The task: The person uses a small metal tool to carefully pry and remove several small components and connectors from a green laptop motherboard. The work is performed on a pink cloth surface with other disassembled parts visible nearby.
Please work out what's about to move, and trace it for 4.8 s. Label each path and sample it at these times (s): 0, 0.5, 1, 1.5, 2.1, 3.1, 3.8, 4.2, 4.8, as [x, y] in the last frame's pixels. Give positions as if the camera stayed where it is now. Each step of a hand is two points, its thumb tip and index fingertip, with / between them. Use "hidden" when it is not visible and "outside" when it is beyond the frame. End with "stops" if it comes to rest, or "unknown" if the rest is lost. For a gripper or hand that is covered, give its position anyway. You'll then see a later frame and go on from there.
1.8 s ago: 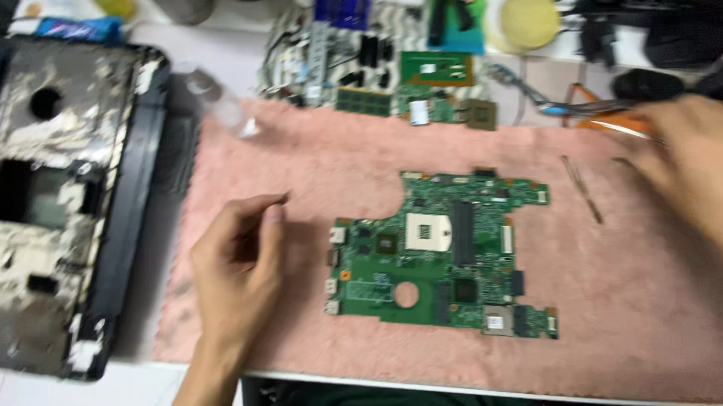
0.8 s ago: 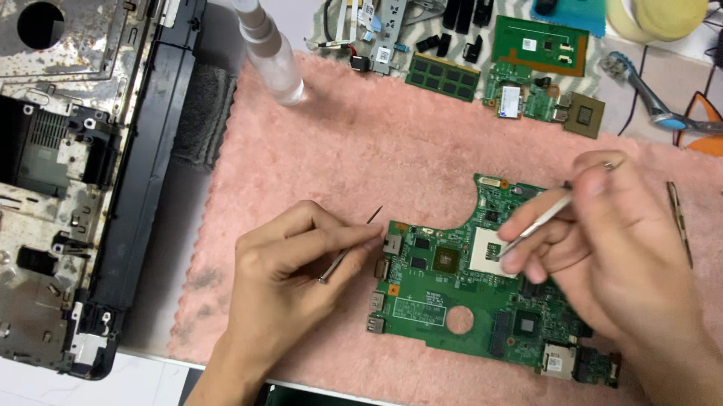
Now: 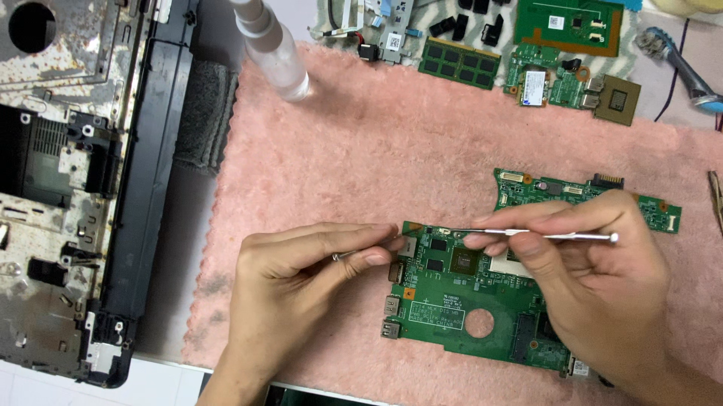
small silver precision screwdriver with dark tip: [361, 248] [373, 238] [375, 236] [376, 233] [377, 228] stops
longer silver precision screwdriver: [533, 235] [512, 248] [506, 254] [503, 263] [503, 257] [501, 254] [499, 254] [505, 252] [500, 250]
left hand: [386, 261]/[391, 234] [391, 245]/[397, 229] [394, 242]/[398, 225] [392, 235]/[399, 226] [391, 230]/[402, 226] [395, 230]/[403, 223] stops
right hand: [519, 235]/[546, 232] [489, 243]/[481, 234] [489, 249]/[487, 244] [485, 255]/[472, 251] [483, 251]/[470, 247] [487, 254]/[475, 240] [483, 253]/[472, 245] [494, 253]/[484, 238] [483, 248]/[477, 241]

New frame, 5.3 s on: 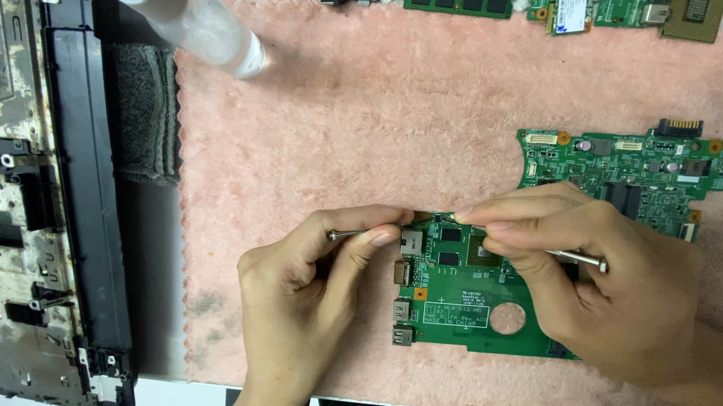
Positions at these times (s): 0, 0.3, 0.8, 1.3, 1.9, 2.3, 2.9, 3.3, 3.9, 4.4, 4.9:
small silver precision screwdriver with dark tip: [367, 230] [366, 232] [368, 232] [368, 232] [349, 224] [338, 233] [343, 237] [363, 280] [525, 301] [525, 312] [523, 303]
longer silver precision screwdriver: [529, 242] [541, 239] [532, 240] [531, 241] [648, 212] [686, 219] [610, 231] [610, 227] [585, 171] [574, 178] [571, 178]
left hand: [388, 230]/[395, 217] [388, 232]/[393, 218] [389, 231]/[397, 215] [388, 232]/[396, 216] [353, 223]/[364, 212] [346, 229]/[345, 202] [354, 232]/[312, 248] [412, 285]/[387, 290] [545, 303]/[526, 331] [555, 298]/[519, 330] [555, 301]/[520, 321]
right hand: [502, 239]/[493, 232] [520, 236]/[516, 224] [508, 234]/[498, 230] [505, 238]/[493, 231] [620, 208]/[640, 195] [658, 214]/[695, 209] [586, 227]/[592, 213] [585, 224]/[596, 222] [553, 191]/[551, 152] [542, 195]/[552, 171] [541, 192]/[549, 171]

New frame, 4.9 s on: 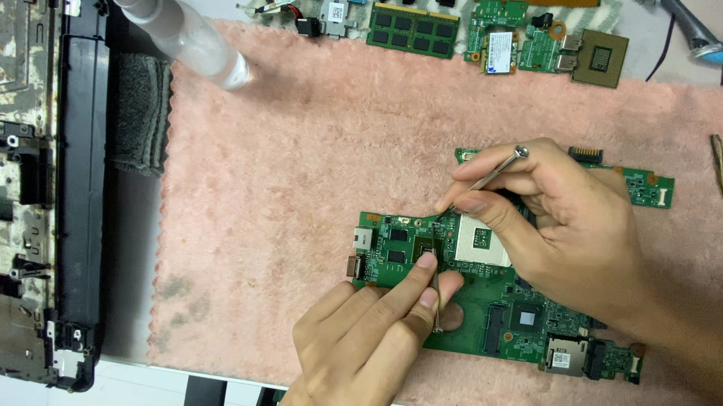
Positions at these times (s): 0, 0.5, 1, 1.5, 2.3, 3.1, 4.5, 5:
small silver precision screwdriver with dark tip: [436, 283] [436, 283] [436, 283] [437, 298] [381, 266] [397, 250] stops
longer silver precision screwdriver: [480, 183] [475, 183] [466, 189] [494, 167] [545, 238] [522, 258] stops
left hand: [463, 283]/[430, 296] [460, 283]/[429, 294] [455, 280]/[430, 290] [465, 291]/[434, 302] [407, 273]/[395, 264] [419, 259]/[409, 248] [415, 254]/[411, 248] [418, 252]/[412, 247]
right hand: [458, 193]/[465, 176] [456, 192]/[460, 175] [449, 195]/[444, 198] [473, 186]/[464, 178] [513, 247]/[529, 235] [490, 259]/[504, 252] [496, 255]/[506, 247] [497, 256]/[505, 247]

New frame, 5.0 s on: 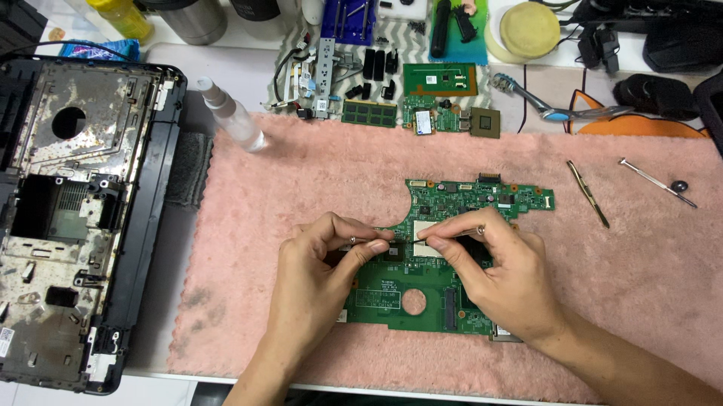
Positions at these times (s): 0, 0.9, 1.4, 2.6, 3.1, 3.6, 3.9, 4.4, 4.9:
small silver precision screwdriver with dark tip: [369, 240] [371, 239] [370, 240] [351, 236] [368, 255] stops
longer silver precision screwdriver: [448, 236] [445, 237] [445, 236] [461, 244] [454, 252] [451, 253] [451, 254] [450, 256] [459, 251]
left hand: [383, 241]/[379, 239] [384, 242]/[382, 242] [384, 244]/[380, 243] [369, 241]/[356, 239] [382, 258]/[378, 252] [383, 259]/[379, 254] [383, 259]/[378, 254] [384, 257]/[373, 256] [383, 257]/[371, 252]
right hand: [435, 239]/[438, 232] [432, 241]/[433, 238] [430, 242]/[433, 238] [442, 249]/[454, 245] [433, 252]/[444, 251] [430, 254]/[441, 252] [430, 254]/[443, 253] [431, 257]/[440, 256] [434, 254]/[445, 249]

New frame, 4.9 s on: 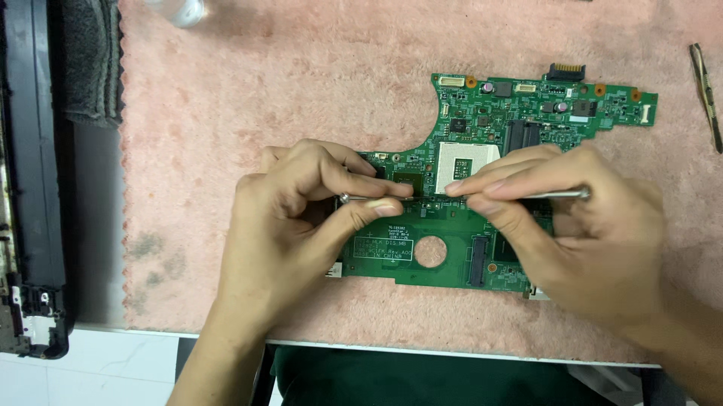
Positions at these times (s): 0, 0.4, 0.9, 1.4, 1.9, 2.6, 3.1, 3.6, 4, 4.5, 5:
small silver precision screwdriver with dark tip: [374, 198] [373, 199] [375, 199] [376, 200] [371, 192] [382, 215] [492, 337] [478, 328] [464, 243] [457, 232] [458, 230]
longer silver precision screwdriver: [514, 196] [500, 206] [497, 209] [495, 211] [660, 106] outside [655, 301] [637, 303] [603, 251] [592, 241] [591, 243]
left hand: [396, 205]/[378, 198] [390, 209]/[374, 202] [389, 206]/[378, 204] [391, 206]/[377, 204] [389, 196]/[377, 194] [402, 226]/[387, 221] [497, 340]/[480, 347] [494, 327]/[478, 327] [476, 247]/[473, 243] [470, 237]/[463, 231] [469, 233]/[465, 227]
right hand: [472, 197]/[492, 192] [463, 206]/[479, 207] [461, 208]/[475, 207] [461, 211]/[468, 210] [596, 104]/[634, 95] [688, 165]/outside [617, 295]/[642, 301] [589, 292]/[617, 295] [561, 246]/[586, 246] [549, 233]/[573, 235] [549, 232]/[568, 235]

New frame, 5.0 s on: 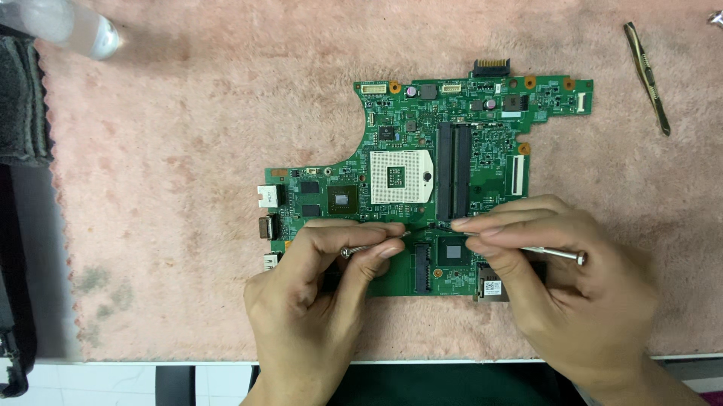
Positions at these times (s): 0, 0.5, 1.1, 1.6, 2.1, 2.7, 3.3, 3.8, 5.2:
small silver precision screwdriver with dark tip: [375, 244] [375, 243] [372, 245] [374, 245] [387, 252] [388, 250] [386, 252] [402, 262] [419, 279]
longer silver precision screwdriver: [514, 245] [515, 239] [516, 237] [518, 238] [526, 236] [525, 240] [567, 237] [554, 242] [635, 244]
left hand: [388, 245]/[381, 240] [387, 243]/[384, 237] [387, 243]/[380, 245] [387, 244]/[380, 246] [405, 249]/[395, 251] [406, 248]/[396, 248] [403, 250]/[390, 253] [421, 261]/[409, 264] [439, 280]/[422, 280]
right hand: [476, 235]/[490, 238] [469, 234]/[479, 235] [471, 230]/[479, 231] [470, 229]/[482, 229] [479, 229]/[487, 231] [475, 230]/[483, 233] [512, 227]/[531, 227] [505, 237]/[521, 231] [571, 238]/[603, 230]

